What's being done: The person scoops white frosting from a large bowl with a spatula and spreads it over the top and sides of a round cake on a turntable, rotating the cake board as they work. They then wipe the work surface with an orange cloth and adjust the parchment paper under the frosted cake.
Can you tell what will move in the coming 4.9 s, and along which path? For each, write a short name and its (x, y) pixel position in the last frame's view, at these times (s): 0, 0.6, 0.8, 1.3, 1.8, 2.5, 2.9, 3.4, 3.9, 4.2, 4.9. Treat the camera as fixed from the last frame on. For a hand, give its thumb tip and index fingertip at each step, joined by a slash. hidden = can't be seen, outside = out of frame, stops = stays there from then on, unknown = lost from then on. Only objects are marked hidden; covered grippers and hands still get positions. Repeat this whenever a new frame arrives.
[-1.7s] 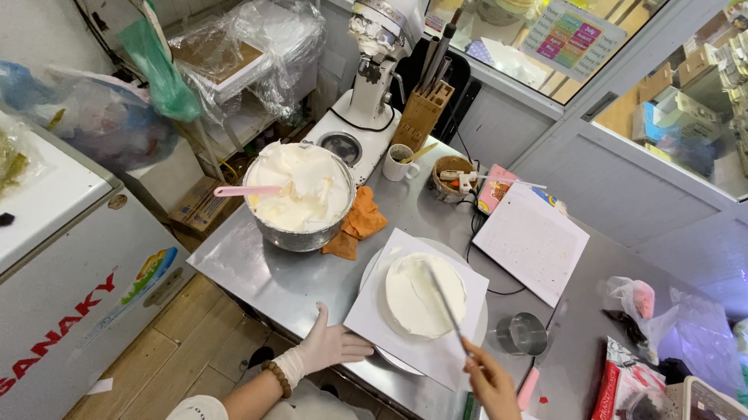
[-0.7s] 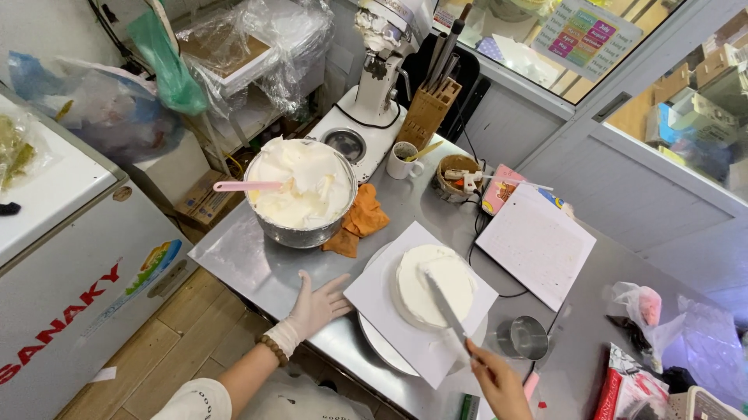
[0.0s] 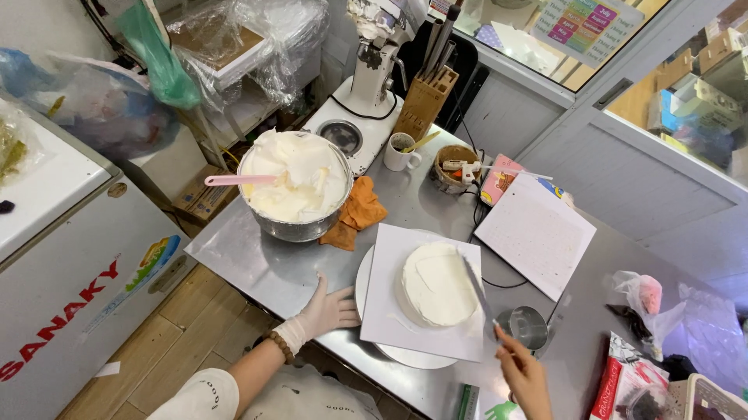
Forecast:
metal icing spatula with pink handle: (489, 315) (483, 334) (504, 337) (467, 343) (461, 342) (438, 344) (475, 338) (473, 350) (486, 322) (461, 346) (466, 349)
round white frosted cake: (439, 283) (443, 288) (444, 286) (430, 280) (424, 289) (430, 295) (432, 296) (433, 294) (436, 295) (436, 300) (436, 286)
left hand: (319, 270)/(358, 288) (319, 258)/(356, 274) (323, 264)/(357, 284) (324, 280)/(364, 303) (315, 263)/(359, 286) (322, 277)/(368, 298) (322, 276)/(371, 299) (338, 292)/(376, 330) (314, 267)/(362, 286) (309, 265)/(361, 283) (320, 268)/(363, 289)
right hand: (500, 352)/(499, 329) (503, 371)/(498, 352) (512, 368)/(513, 347) (477, 381)/(480, 360) (475, 389)/(471, 368) (453, 394)/(451, 370) (478, 382)/(484, 359) (479, 402)/(480, 379) (494, 355)/(497, 334) (479, 385)/(474, 364) (475, 387)/(477, 365)

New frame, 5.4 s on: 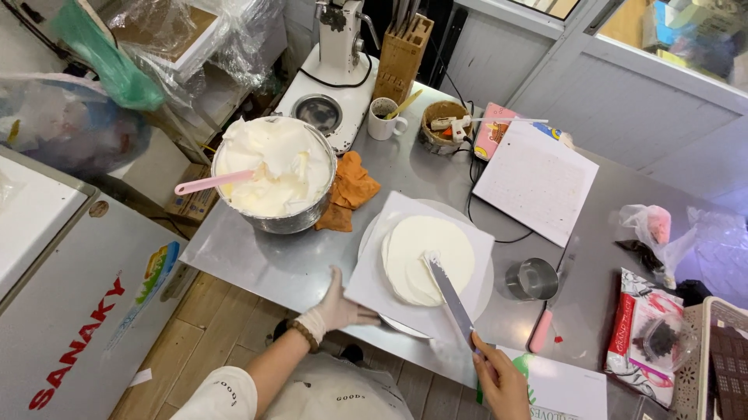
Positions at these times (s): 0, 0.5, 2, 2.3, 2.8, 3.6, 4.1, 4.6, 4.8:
metal icing spatula with pink handle: (463, 322) (464, 322) (342, 236) (309, 224) (304, 242) (396, 217) (404, 232) (410, 249) (413, 256)
left hand: (329, 261)/(363, 287) (343, 278)/(391, 306) (300, 281)/(355, 306) (258, 283)/(310, 306) (262, 280)/(306, 313) (327, 262)/(377, 287) (312, 233)/(359, 237) (332, 245)/(380, 269) (310, 237)/(358, 240)
right hand: (474, 359)/(477, 333) (473, 359)/(477, 337) (347, 272)/(350, 247) (314, 258)/(312, 234) (308, 262)/(302, 265) (405, 225)/(397, 215) (412, 234)/(413, 234) (421, 253)/(422, 253) (424, 264)/(425, 264)

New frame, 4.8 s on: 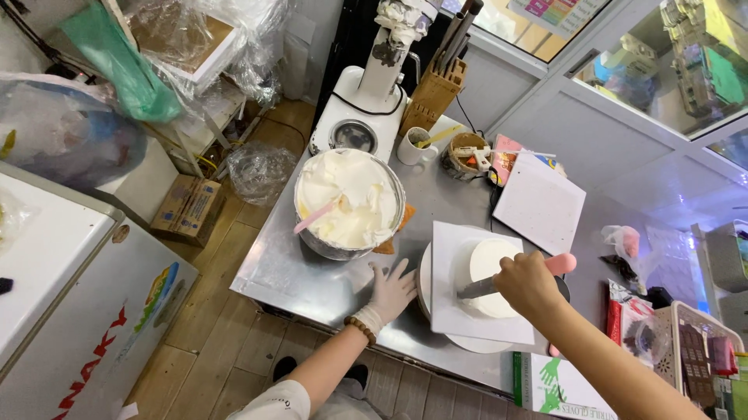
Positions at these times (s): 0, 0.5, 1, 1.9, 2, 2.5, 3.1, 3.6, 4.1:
metal icing spatula with pink handle: (503, 282) (505, 305) (491, 294) (489, 255) (496, 264) (501, 276) (499, 302) (498, 298) (512, 297)
left hand: (369, 261)/(408, 261) (374, 257)/(411, 261) (371, 258)/(413, 261) (390, 287)/(432, 303) (388, 285)/(432, 301) (384, 274)/(423, 286) (378, 261)/(415, 273) (382, 264)/(422, 277) (379, 279)/(423, 289)
right hand: (516, 290)/(517, 290) (524, 311)/(522, 311) (513, 304)/(505, 296) (502, 256)/(504, 256) (508, 269)/(508, 266) (516, 282)/(514, 278) (518, 306)/(517, 304) (515, 305)/(513, 301) (534, 302)/(531, 298)

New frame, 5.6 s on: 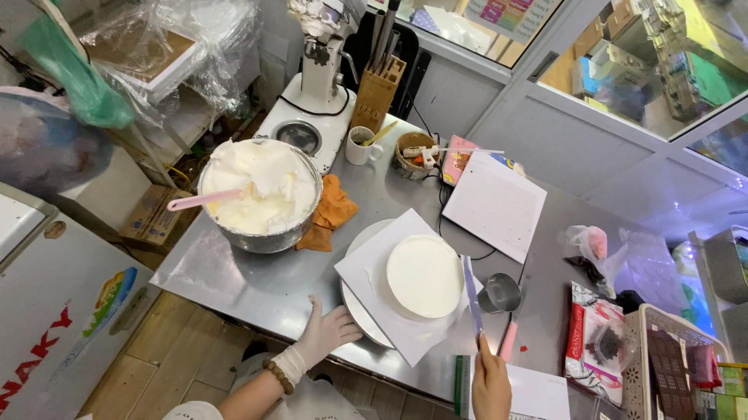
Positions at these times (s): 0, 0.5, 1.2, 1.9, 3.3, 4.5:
metal icing spatula with pink handle: (477, 321) (456, 322) (456, 304) (447, 303) (458, 281) (436, 298)
round white frosted cake: (424, 276) (422, 282) (410, 284) (404, 282) (403, 264) (419, 268)
square white cake board: (410, 287) (412, 289) (400, 290) (404, 292) (397, 278) (408, 284)
left hand: (312, 293)/(355, 308) (299, 280)/(345, 288) (296, 291)/(340, 300) (282, 280)/(330, 282) (289, 286)/(335, 291) (286, 277)/(331, 275)
right hand: (478, 357)/(482, 335) (468, 362)/(466, 336) (463, 342)/(463, 320) (457, 339)/(456, 317) (466, 313)/(465, 294) (454, 329)/(450, 311)

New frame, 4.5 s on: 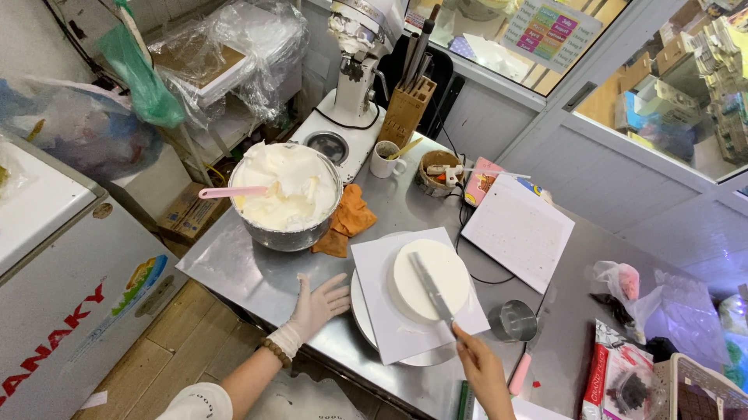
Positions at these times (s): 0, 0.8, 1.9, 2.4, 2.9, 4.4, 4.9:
metal icing spatula with pink handle: (445, 313) (485, 305) (408, 314) (318, 231) hidden (370, 256) (370, 256)
orange cloth: (353, 211) (353, 211) (353, 211) (353, 211) (353, 211) (353, 208) (330, 228)
left hand: (300, 273)/(344, 277) (297, 273)/(342, 270) (297, 269)/(340, 277) (230, 230)/(287, 245) (198, 202)/(257, 229) (354, 249)/(365, 228) (325, 232)/(327, 237)
right hand: (460, 347)/(458, 328) (493, 341)/(494, 323) (421, 363)/(419, 335) (311, 262)/(313, 240) unknown

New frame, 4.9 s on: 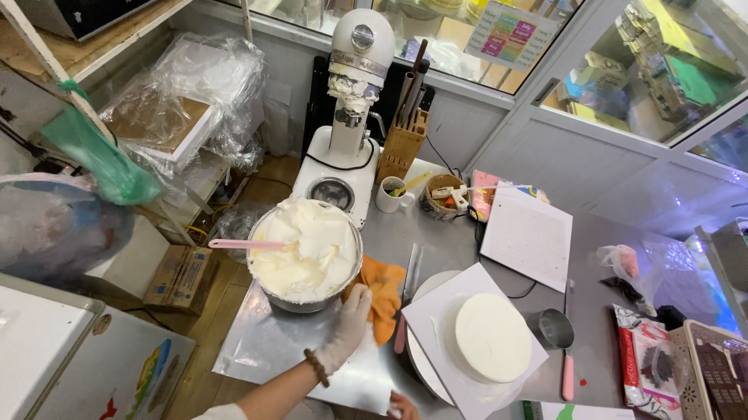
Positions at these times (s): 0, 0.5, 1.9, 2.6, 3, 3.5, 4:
orange cloth: (380, 292) (342, 366) (282, 359) (250, 365) (257, 362) (343, 376) outside
left hand: (372, 294)/(371, 296) (345, 385)/(347, 380) (296, 357)/(291, 343) (241, 344)/(247, 324) (289, 382)/(270, 340) (357, 393)/(362, 354) outside
right hand: (408, 388)/(400, 390) (373, 352)/(376, 331) (401, 362)/(388, 354) (421, 378)/(426, 352) (390, 404)/(395, 384) unknown

